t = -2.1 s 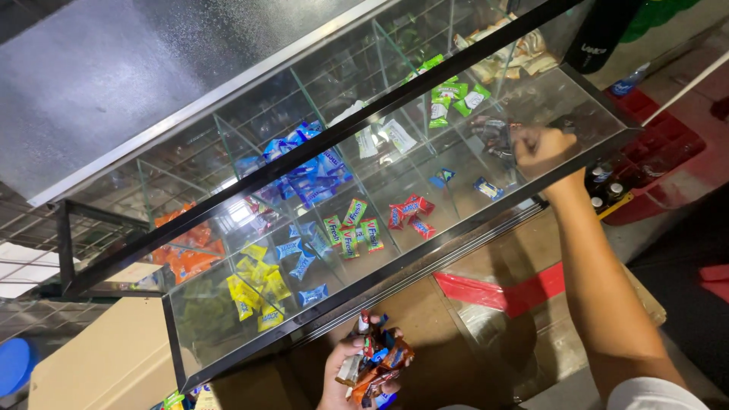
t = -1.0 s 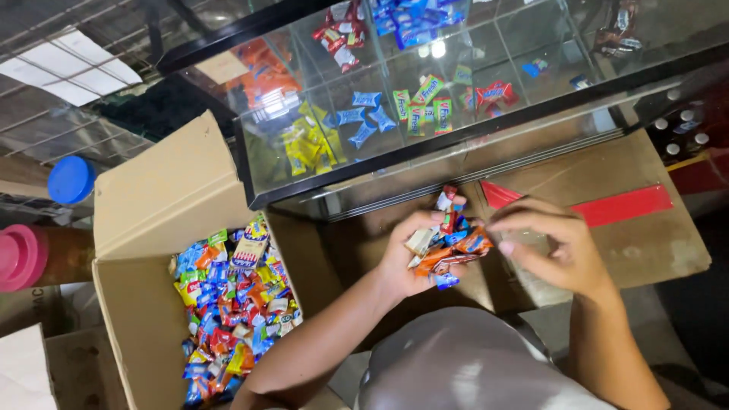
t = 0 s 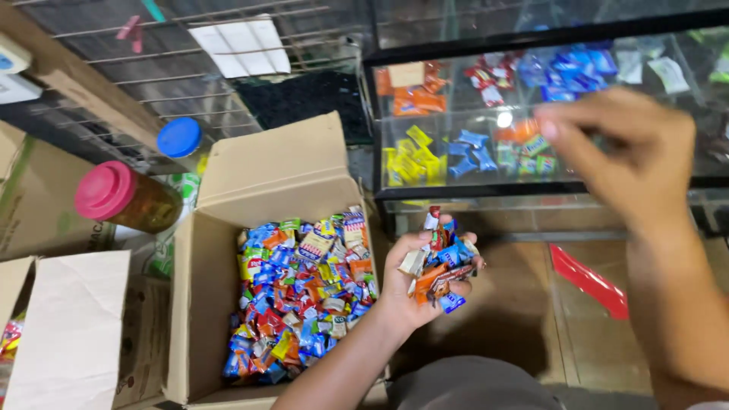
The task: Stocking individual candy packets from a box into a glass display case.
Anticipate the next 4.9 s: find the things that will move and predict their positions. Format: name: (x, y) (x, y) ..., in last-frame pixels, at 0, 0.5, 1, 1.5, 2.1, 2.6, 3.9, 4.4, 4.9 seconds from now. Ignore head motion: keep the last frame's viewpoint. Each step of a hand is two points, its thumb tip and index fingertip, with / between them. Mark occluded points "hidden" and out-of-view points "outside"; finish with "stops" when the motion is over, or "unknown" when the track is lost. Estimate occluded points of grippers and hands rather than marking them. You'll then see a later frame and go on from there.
handful of assorted candy packets: (441, 262) (412, 245) (413, 254) (422, 254) (425, 257) (421, 256) (425, 255) (420, 254) (436, 267)
orange candy packet: (519, 131) (411, 15) hidden hidden hidden hidden hidden hidden hidden
orange candy packet: (427, 281) (404, 265) (413, 272) (396, 235) (413, 12) hidden hidden hidden hidden
orange candy packet: hidden hidden hidden (413, 281) (415, 287) (413, 286) (410, 45) hidden hidden
brown candy packet: (456, 274) (428, 254) (435, 255) (441, 255) (444, 261) (440, 259) (443, 260) (436, 262) (456, 277)
dark blue candy packet: (452, 302) (427, 281) (434, 285) (436, 286) (438, 293) (435, 290) (435, 289) (432, 289) (447, 304)
left hand: (427, 237)/(446, 220) (395, 220)/(408, 203) (406, 223)/(426, 214) (406, 226)/(427, 219) (408, 230)/(422, 215) (404, 231)/(418, 215) (409, 228)/(422, 217) (404, 232)/(419, 216) (428, 238)/(449, 226)
right hand: (544, 134)/(543, 115) (436, 2)/(443, 9) (417, 265)/(401, 253) (409, 233)/(401, 231) (434, 18)/(434, 8) (422, 153)/(414, 141) (440, 43)/(440, 34) (434, 40)/(431, 44) (481, 287)/(467, 264)

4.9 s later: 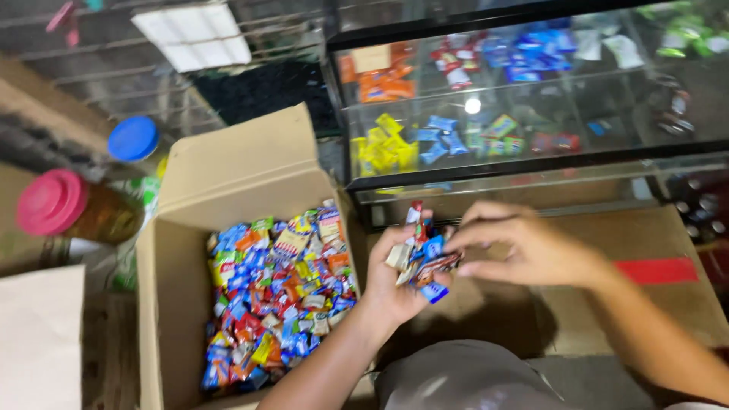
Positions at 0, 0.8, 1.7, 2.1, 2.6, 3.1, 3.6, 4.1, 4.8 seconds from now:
handful of assorted candy packets: (419, 256) (529, 250) (587, 219) (580, 243) (497, 250) (461, 238) (454, 243) (457, 238) (463, 243)
brown candy packet: (440, 264) (728, 191) hidden hidden hidden hidden hidden hidden hidden
blue and pink candy packet: hidden (543, 255) (600, 222) (597, 246) (543, 231) outside hidden hidden hidden
light blue candy packet: hidden hidden hidden hidden hidden hidden hidden (470, 238) (487, 225)
dark blue candy packet: (434, 293) (526, 281) (585, 247) (582, 273) (501, 283) (469, 268) (461, 273) (464, 267) (470, 273)
left hand: (408, 228)/(428, 214) (526, 224)/(543, 220) (582, 192)/(602, 192) (576, 213)/(596, 211) (489, 221)/(510, 214) (448, 214)/(467, 203) (441, 218)/(460, 207) (443, 214)/(462, 203) (452, 216)/(473, 207)
right hand: (465, 271)/(450, 250) outside outside (632, 236)/(627, 224) (558, 235)/(559, 228) outside outside (570, 146)/(566, 140) (511, 228)/(507, 218)

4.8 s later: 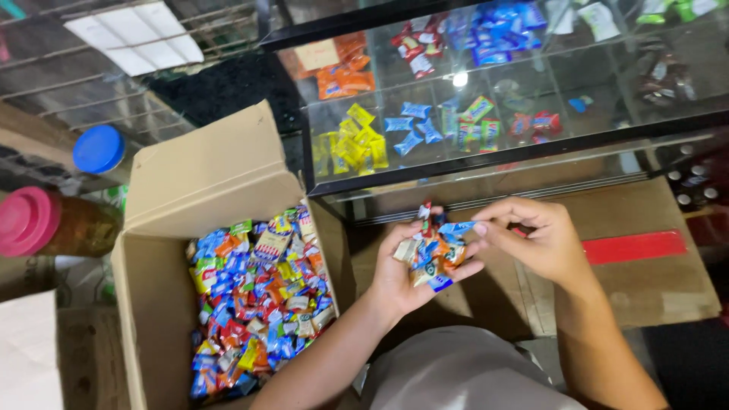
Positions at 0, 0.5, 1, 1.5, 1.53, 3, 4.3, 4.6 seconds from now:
handful of assorted candy packets: (432, 251) (443, 259) (427, 248) (428, 251) (428, 251) (421, 243) (426, 247) (418, 242)
light blue candy packet: (457, 229) (441, 185) hidden hidden hidden hidden hidden hidden
blue candy packet: hidden hidden hidden hidden hidden hidden (579, 15) outside
left hand: (418, 223)/(441, 211) (433, 230)/(448, 224) (416, 222)/(430, 213) (420, 223)/(436, 214) (420, 223)/(437, 213) (405, 217)/(423, 204) (409, 222)/(437, 203) (401, 215)/(422, 207)
right hand: (482, 231)/(477, 220) (461, 195)/(454, 181) (453, 195)/(444, 182) (444, 267)/(432, 256) (444, 268)/(432, 257) (548, 47)/(557, 28) (615, 25)/(611, 43) outside

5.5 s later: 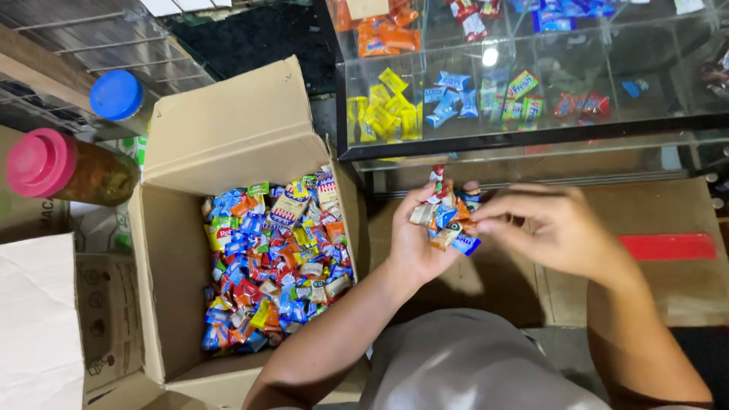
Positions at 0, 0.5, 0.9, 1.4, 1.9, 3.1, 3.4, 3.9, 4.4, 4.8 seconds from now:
dark blue candy packet: (465, 244) (506, 216) outside hidden hidden hidden hidden hidden hidden hidden
blue candy packet: hidden hidden (449, 225) (446, 218) (438, 225) (432, 224) (432, 224) (440, 224) (438, 225) (469, 192)
cream XO candy packet: (423, 215) (427, 217) (426, 218) (420, 211) (419, 203) (410, 205) (412, 206) (424, 208) stops
cream XO candy packet: (445, 236) (456, 241) (460, 247) (456, 243) (457, 240) (453, 237) (453, 239) (456, 240) stops
left hand: (429, 186)/(446, 184) (435, 187)/(452, 186) (438, 187)/(458, 191) (430, 179)/(452, 183) (425, 174)/(446, 184) (418, 173)/(447, 181) (417, 177)/(445, 184) (431, 180)/(459, 188) stops
right hand: (488, 229)/(480, 215) (531, 222)/(534, 209) outside outside (468, 221)/(458, 202) (490, 147)/(485, 141) (481, 207)/(484, 196) (449, 242)/(455, 234) (448, 242)/(456, 238) (501, 200)/(503, 197)

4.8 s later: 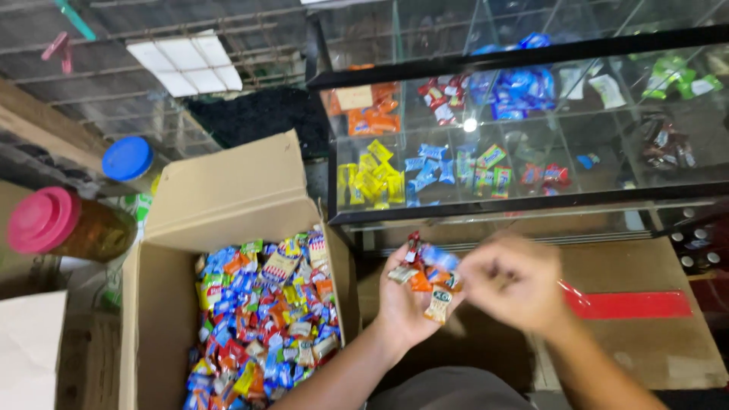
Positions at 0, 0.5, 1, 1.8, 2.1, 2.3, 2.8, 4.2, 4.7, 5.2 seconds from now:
handful of assorted candy packets: (424, 277) (427, 275) (452, 269) (608, 260) (619, 253) (632, 256) (659, 253) (644, 262) (635, 256) (660, 259)
blue candy packet: (440, 259) (569, 1) hidden hidden hidden hidden hidden hidden hidden hidden
cream XO candy packet: (402, 274) (402, 276) (425, 265) (728, 182) outside outside hidden hidden hidden hidden
cream XO candy packet: (439, 304) (441, 304) (460, 300) (608, 295) (619, 287) (629, 288) (652, 286) (637, 295) (631, 288) (655, 292)
beige candy packet: hidden hidden hidden hidden hidden hidden hidden (681, 262) (674, 257) (702, 256)
left hand: (408, 244)/(432, 251) (406, 242)/(441, 252) (432, 233)/(458, 245) (587, 216)/(628, 233) (599, 212)/(637, 231) (611, 214)/(651, 231) (634, 210)/(674, 229) (626, 221)/(672, 239) (620, 219)/(667, 238) (640, 215)/(673, 226)
right hand: (468, 266)/(470, 263) (589, 21)/(585, 27) (576, 136)/(572, 132) outside outside outside outside unknown

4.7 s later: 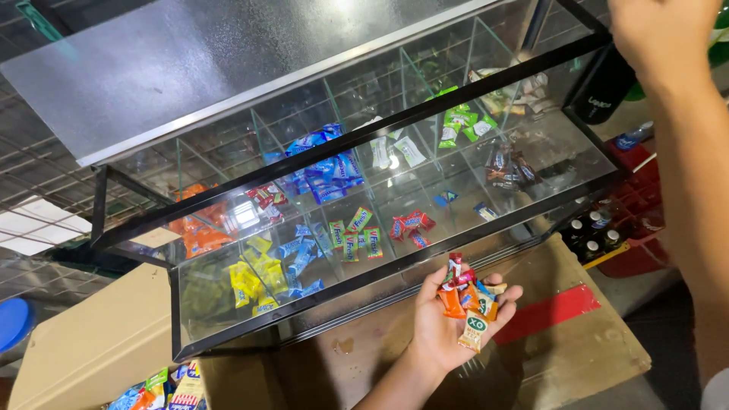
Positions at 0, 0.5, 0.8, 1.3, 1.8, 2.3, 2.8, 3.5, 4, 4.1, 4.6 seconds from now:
handful of assorted candy packets: (467, 298) (479, 299) (473, 297) (480, 301) (483, 298) (479, 293) (491, 301) (497, 305) (463, 303) (445, 306) (387, 352)
cream XO candy packet: (473, 331) (485, 333) (492, 361) (523, 246) (605, 10) hidden hidden hidden hidden hidden hidden
beige candy packet: (494, 289) (505, 281) (507, 284) (512, 289) (509, 295) (507, 290) (520, 292) hidden hidden hidden (422, 312)
left hand: (447, 266)/(481, 274) (453, 261)/(474, 266) (459, 271)/(480, 273) (456, 272)/(479, 276) (459, 274)/(479, 278) (456, 268)/(481, 271) (463, 271)/(495, 273) (472, 275)/(495, 277) (438, 279)/(463, 273) (422, 285)/(449, 280) (363, 337)/(372, 326)
right hand: (630, 5)/(629, 13) (541, 230)/(534, 212) (514, 389)/(485, 358) (550, 270)/(531, 251) (643, 11)/(643, 23) (616, 27)/(614, 40) (544, 303)/(527, 279) (540, 315)/(532, 295) (544, 291)/(531, 279) (530, 305)/(519, 295) (434, 333)/(424, 320)

